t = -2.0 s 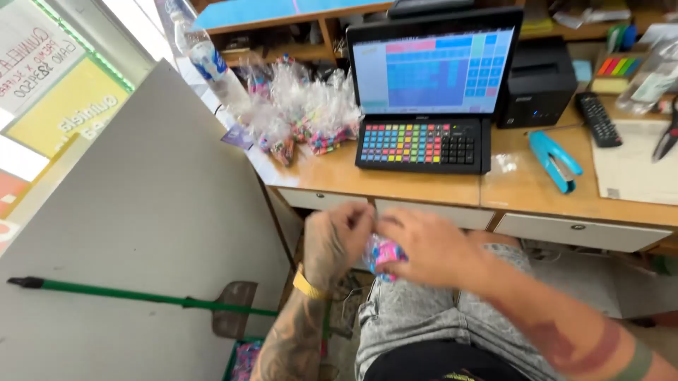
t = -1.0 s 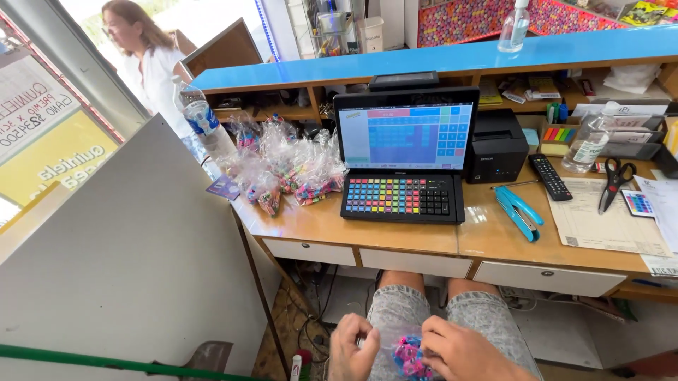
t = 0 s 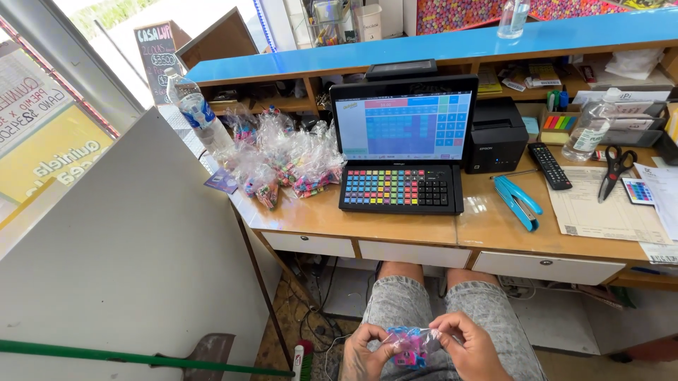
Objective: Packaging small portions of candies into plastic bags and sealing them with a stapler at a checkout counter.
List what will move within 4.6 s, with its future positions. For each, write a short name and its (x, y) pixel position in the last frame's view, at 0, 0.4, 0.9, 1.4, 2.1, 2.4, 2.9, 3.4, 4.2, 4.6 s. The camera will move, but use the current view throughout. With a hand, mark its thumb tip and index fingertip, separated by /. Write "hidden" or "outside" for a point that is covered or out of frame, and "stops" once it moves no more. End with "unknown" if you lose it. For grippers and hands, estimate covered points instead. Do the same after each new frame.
clear bag of pink and blue candies: (409, 346) (410, 347) (398, 328) (403, 318) (401, 315) (397, 314) (417, 310) (416, 310) (401, 322) (396, 324)
left hand: (402, 340)/(388, 342) (384, 330)/(386, 332) (383, 321)/(367, 306) (395, 315)/(385, 301) (372, 299)/(373, 290) (369, 300)/(363, 295) (398, 325)/(401, 323) (403, 316)/(394, 283) (371, 307)/(367, 298) (374, 309)/(380, 311)
right hand: (438, 333)/(438, 335) (426, 339)/(432, 308) (422, 305)/(423, 300) (432, 294)/(430, 284) (421, 301)/(429, 297) (423, 295)/(427, 293) (440, 275)/(443, 278) (426, 279)/(429, 282) (429, 297)/(419, 295) (415, 304)/(410, 303)

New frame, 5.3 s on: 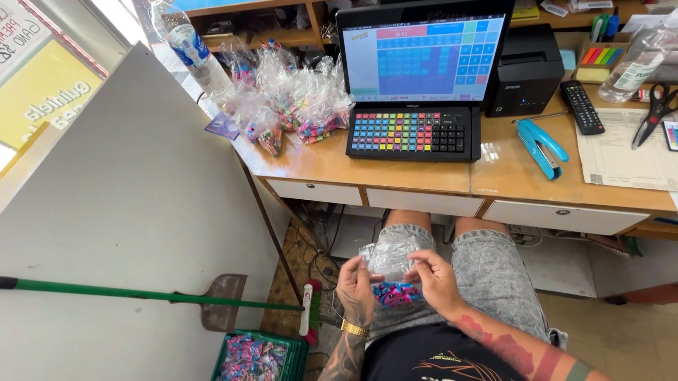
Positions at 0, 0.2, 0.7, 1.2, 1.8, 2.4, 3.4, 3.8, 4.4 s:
clear bag of pink and blue candies: (394, 280) (395, 283) (396, 282) (401, 284) (403, 291) (404, 297) (410, 276) (411, 282) (403, 280)
light blue stapler: (541, 147) (541, 147) (541, 147) (541, 147) (541, 147) (541, 147) (541, 147) (531, 141) (416, 268)
left hand: (363, 264)/(364, 256) (378, 275)/(379, 267) (381, 282)/(377, 267) (378, 276)/(378, 272) (376, 273)/(368, 260) (397, 293)/(380, 293) (409, 283)/(405, 281) (406, 282)/(402, 288) (398, 271)/(392, 285)
right hand: (417, 261)/(407, 258) (419, 265)/(406, 257) (420, 270)/(414, 257) (429, 266)/(426, 261) (419, 281)/(419, 280) (431, 285)/(419, 285) (423, 255)/(425, 235) (535, 157)/(537, 154) (411, 278)/(403, 256)

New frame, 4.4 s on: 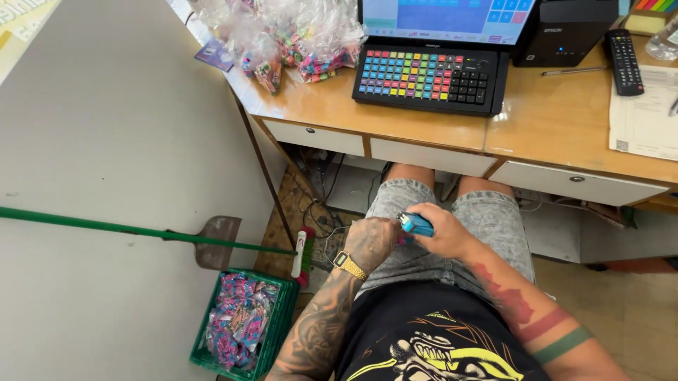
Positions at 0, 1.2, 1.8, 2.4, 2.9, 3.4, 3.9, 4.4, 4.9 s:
clear bag of pink and blue candies: (403, 236) (411, 235) (409, 237) (417, 235) (415, 234) (416, 237) stops
light blue stapler: (417, 224) (438, 220) (427, 227) (444, 215) (440, 222) (446, 222) (445, 228) (454, 222) (434, 224)
left hand: (398, 226)/(391, 239) (408, 228)/(401, 235) (406, 231)/(396, 235) (410, 228)/(402, 234) (410, 227)/(402, 234) (412, 229)/(405, 235) (415, 228)/(408, 234) stops
right hand: (411, 234)/(405, 211) (456, 222)/(437, 204) (421, 235)/(414, 213) (454, 223)/(445, 203) (459, 218)/(451, 211) (466, 222)/(446, 206) (465, 223)/(455, 214) (474, 223)/(454, 206) (433, 231)/(424, 210)

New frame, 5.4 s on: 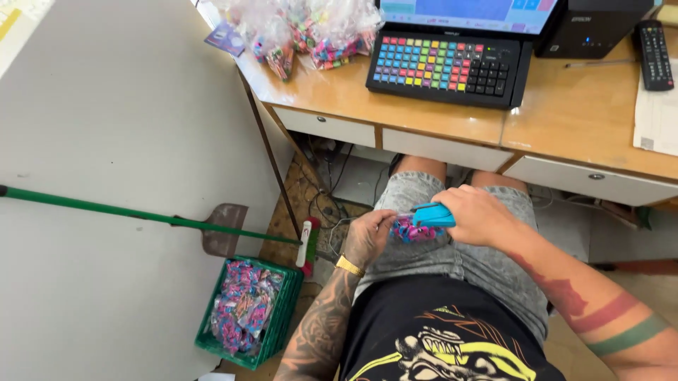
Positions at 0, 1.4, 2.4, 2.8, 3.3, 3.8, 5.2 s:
clear bag of pink and blue candies: (413, 229) (409, 229) (421, 225) (419, 223) (412, 227) (409, 225) (239, 303)
light blue stapler: (435, 215) (436, 214) (625, 106) (453, 187) (423, 213) (433, 207) (454, 218)
left hand: (395, 218)/(397, 215) (405, 220)/(404, 214) (399, 220)/(399, 218) (401, 217)/(400, 211) (400, 216)/(399, 212) (400, 216)/(398, 214) (253, 284)/(256, 299)
right hand: (445, 224)/(433, 203) (454, 222)/(437, 201) (612, 109)/(629, 122) (468, 197)/(450, 171) (441, 207)/(431, 196) (457, 210)/(435, 188) (442, 225)/(441, 207)

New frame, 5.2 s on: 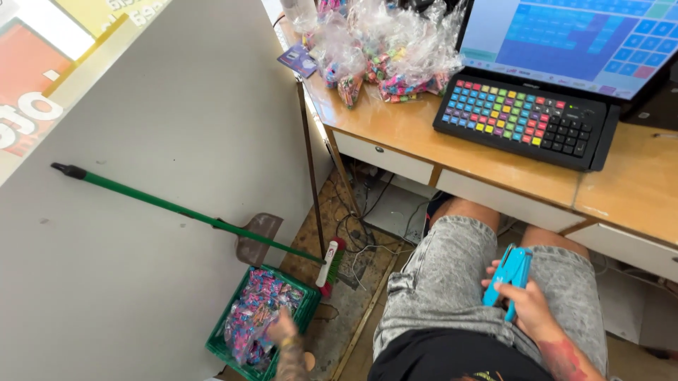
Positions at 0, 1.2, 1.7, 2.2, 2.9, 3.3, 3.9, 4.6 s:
clear bag of pink and blue candies: (406, 80) (470, 200) (458, 275) (461, 277) (463, 277) (460, 272) (460, 271) (473, 282)
light blue stapler: (510, 280) (677, 190) stops
left hand: (282, 305)/(281, 321) (475, 176)/(468, 153) (453, 254)/(450, 248) (441, 258)/(444, 253) (450, 255)/(449, 257) (439, 254)/(433, 246) (446, 269)/(450, 247) (453, 266)/(450, 251)
right hand: (495, 285)/(494, 265) (495, 195)/(508, 160) (485, 267)/(490, 250) (500, 267)/(506, 263) (497, 261)/(482, 261) (496, 257)/(508, 245) (480, 277)/(490, 253) (504, 276)/(516, 273)

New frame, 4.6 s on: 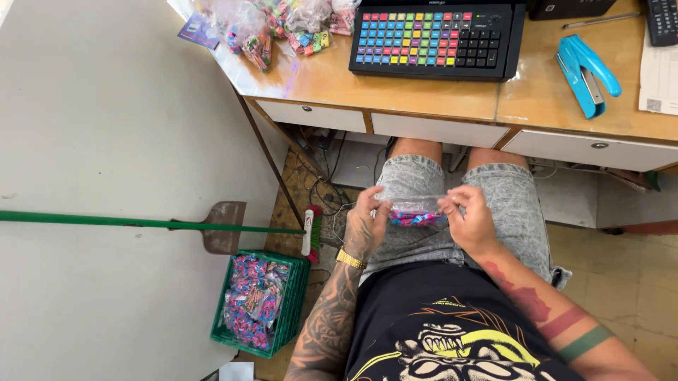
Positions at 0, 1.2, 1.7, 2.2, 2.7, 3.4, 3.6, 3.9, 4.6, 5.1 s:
clear bag of pink and blue candies: (415, 213) (411, 223) (421, 222) (425, 226) (416, 215) (412, 224) (412, 221) stops
light blue stapler: (587, 75) (587, 75) (587, 75) (573, 70) (449, 189) (441, 204) (442, 206) (444, 211) (582, 94) (614, 76)
left hand: (389, 203)/(384, 189) (401, 220)/(384, 215) (423, 219)/(409, 213) (423, 229)/(405, 224) (409, 213)/(397, 217) (409, 214)/(398, 219) (408, 214)/(398, 220) (407, 214)/(398, 220) (411, 215)/(395, 220) (409, 220)/(395, 222)
right hand: (440, 199)/(451, 194) (440, 211)/(431, 211) (439, 211)/(430, 211) (570, 86)/(581, 82) (428, 202)/(436, 178) (463, 211)/(447, 188) (465, 208)/(444, 191) (465, 214)/(456, 196) (577, 106)/(600, 110) (599, 88)/(624, 87)

